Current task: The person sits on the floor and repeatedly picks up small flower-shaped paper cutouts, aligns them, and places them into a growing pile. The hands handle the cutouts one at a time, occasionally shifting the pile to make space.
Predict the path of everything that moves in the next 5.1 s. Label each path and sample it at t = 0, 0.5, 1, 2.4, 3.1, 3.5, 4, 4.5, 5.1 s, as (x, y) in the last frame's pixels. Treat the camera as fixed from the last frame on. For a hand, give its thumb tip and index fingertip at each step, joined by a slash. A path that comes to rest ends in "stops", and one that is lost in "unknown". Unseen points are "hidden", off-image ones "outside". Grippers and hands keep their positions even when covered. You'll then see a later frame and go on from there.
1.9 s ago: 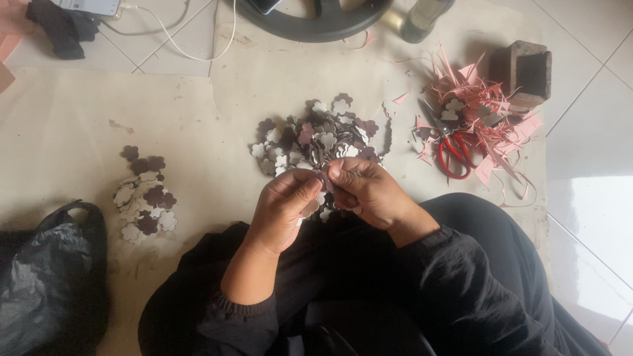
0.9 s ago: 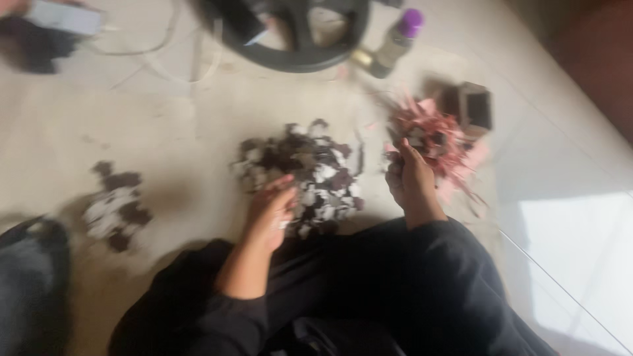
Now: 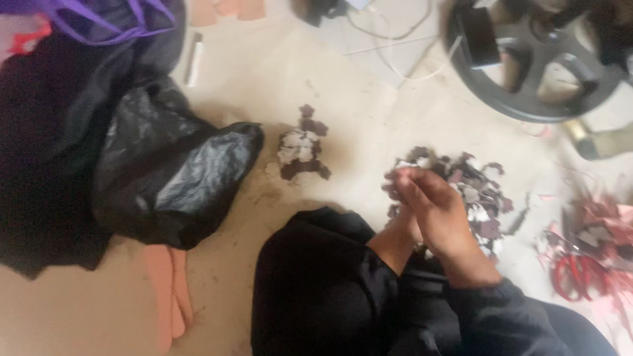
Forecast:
stack of brown and white flower cutouts: hidden (459, 219) (455, 213) (461, 224) (431, 224) (439, 227) (463, 219) (471, 238) (448, 224)
left hand: (400, 181)/(376, 175) (456, 215)/(453, 214) (450, 208)/(448, 209) (463, 227)/(467, 224) (427, 182)/(447, 193) (431, 189)/(456, 194) (455, 223)/(463, 207) (440, 200)/(444, 187) (448, 208)/(449, 201)
right hand: (404, 182)/(397, 175) (461, 233)/(472, 213) (474, 232)/(478, 226) (467, 220)/(469, 221) (442, 228)/(441, 219) (442, 228)/(437, 220) (474, 225)/(467, 231) (483, 221)/(475, 221) (442, 224)/(446, 217)

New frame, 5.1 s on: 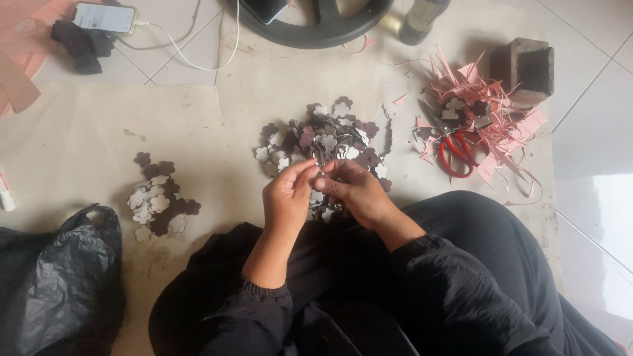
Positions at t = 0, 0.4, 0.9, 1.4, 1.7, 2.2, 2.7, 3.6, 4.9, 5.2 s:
stack of brown and white flower cutouts: (328, 180) (376, 164) (373, 172) (323, 168) (321, 178) (324, 178) (342, 183) (323, 173) (368, 169) (364, 175)
left hand: (313, 169)/(314, 160) (310, 184)/(308, 164) (299, 184)/(306, 171) (310, 177)/(314, 161) (311, 182)/(313, 175) (316, 179)/(316, 182) (321, 181)/(319, 184) (313, 177)/(317, 181) (327, 191)/(332, 175) (315, 178)/(318, 168)
right hand: (323, 183)/(324, 175) (377, 146)/(382, 141) (365, 156)/(370, 150) (331, 162)/(323, 166) (327, 168)/(326, 172) (326, 171)/(323, 174) (342, 151)/(333, 174) (330, 179)/(327, 169) (367, 156)/(370, 144) (359, 160)/(354, 156)

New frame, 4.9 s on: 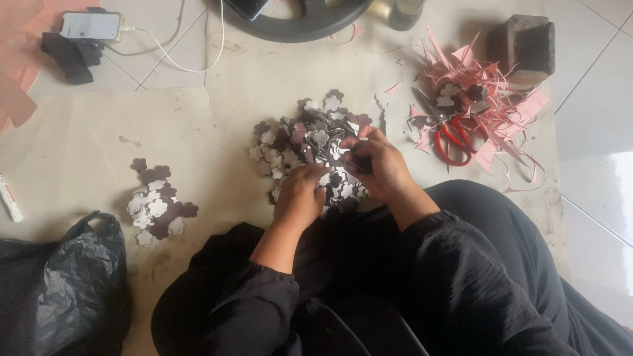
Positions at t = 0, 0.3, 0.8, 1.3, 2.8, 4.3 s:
stack of brown and white flower cutouts: (362, 163) (358, 169) (324, 171) (354, 162) (319, 173) (335, 176)
left hand: (323, 187)/(327, 170) (311, 174)/(314, 163) (314, 171)/(315, 162) (295, 167)/(297, 159) (304, 167)/(313, 167) (311, 175)/(315, 165)
right hand: (360, 150)/(363, 137) (353, 154)/(347, 150) (323, 158)/(319, 165) (353, 141)/(359, 140) (318, 166)/(319, 167) (330, 156)/(334, 157)

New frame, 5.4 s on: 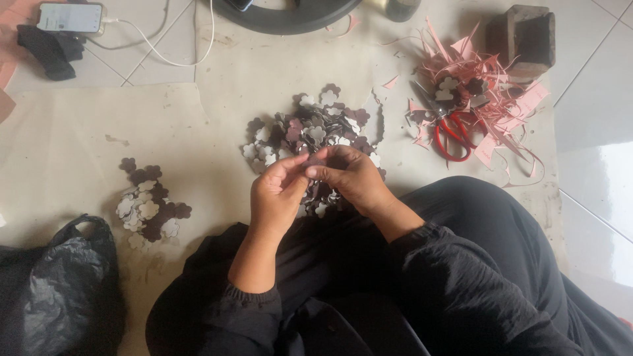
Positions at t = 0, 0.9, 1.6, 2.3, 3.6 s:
stack of brown and white flower cutouts: (316, 166) (335, 171) (315, 162) (318, 161) (142, 207)
left hand: (307, 172)/(308, 157) (302, 167)/(300, 154) (296, 168)/(294, 162) (307, 159)/(312, 159) (335, 152)/(334, 144)
right hand: (314, 168)/(314, 159) (336, 144)/(330, 146) (321, 173)/(323, 169) (332, 153)/(320, 155) (314, 176)/(312, 164)

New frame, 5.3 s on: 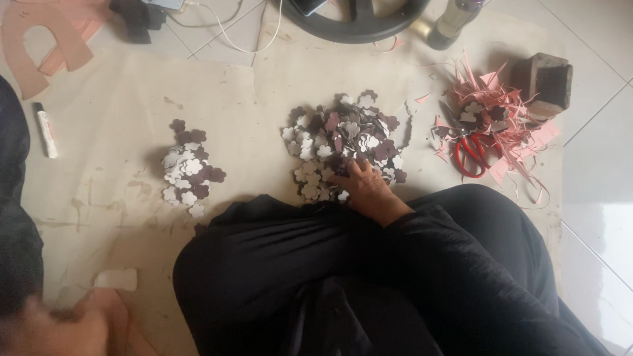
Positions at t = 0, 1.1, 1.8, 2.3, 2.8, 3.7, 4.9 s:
bunch of brown flower cutouts: (341, 170) (356, 163) (336, 152) (341, 152) (334, 154) (340, 154) (333, 161)
left hand: (72, 264)/(24, 266) (353, 167)/(362, 157) (330, 155)/(336, 143) (328, 153)/(334, 144) (333, 158)/(331, 142) (333, 155)/(334, 149) (330, 157)/(332, 155)
right hand: (347, 196)/(330, 174) (361, 170)/(356, 166) (357, 171)/(352, 151) (354, 158)/(349, 158) (360, 176)/(359, 162) (364, 159)/(355, 151) (358, 160)/(354, 153)

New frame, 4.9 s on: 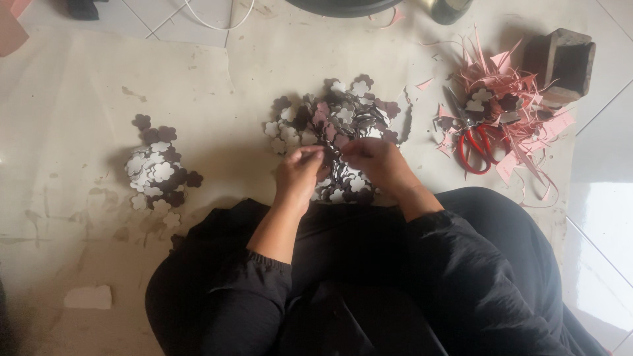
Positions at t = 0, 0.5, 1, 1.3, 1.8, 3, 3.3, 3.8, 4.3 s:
left hand: (320, 153)/(322, 149) (316, 143)/(319, 141) (321, 151)/(323, 143) (315, 145)/(323, 138) (322, 149)/(326, 139) (326, 152)/(330, 143) (339, 163)/(340, 147) (337, 163)/(335, 150) (333, 160)/(331, 142)
right hand: (351, 155)/(348, 147) (346, 160)/(346, 150) (352, 148)/(357, 139) (342, 156)/(343, 150) (353, 136)/(347, 138) (347, 157)/(344, 152) (343, 153)/(342, 143) (344, 147)/(344, 146) (350, 140)/(344, 144)

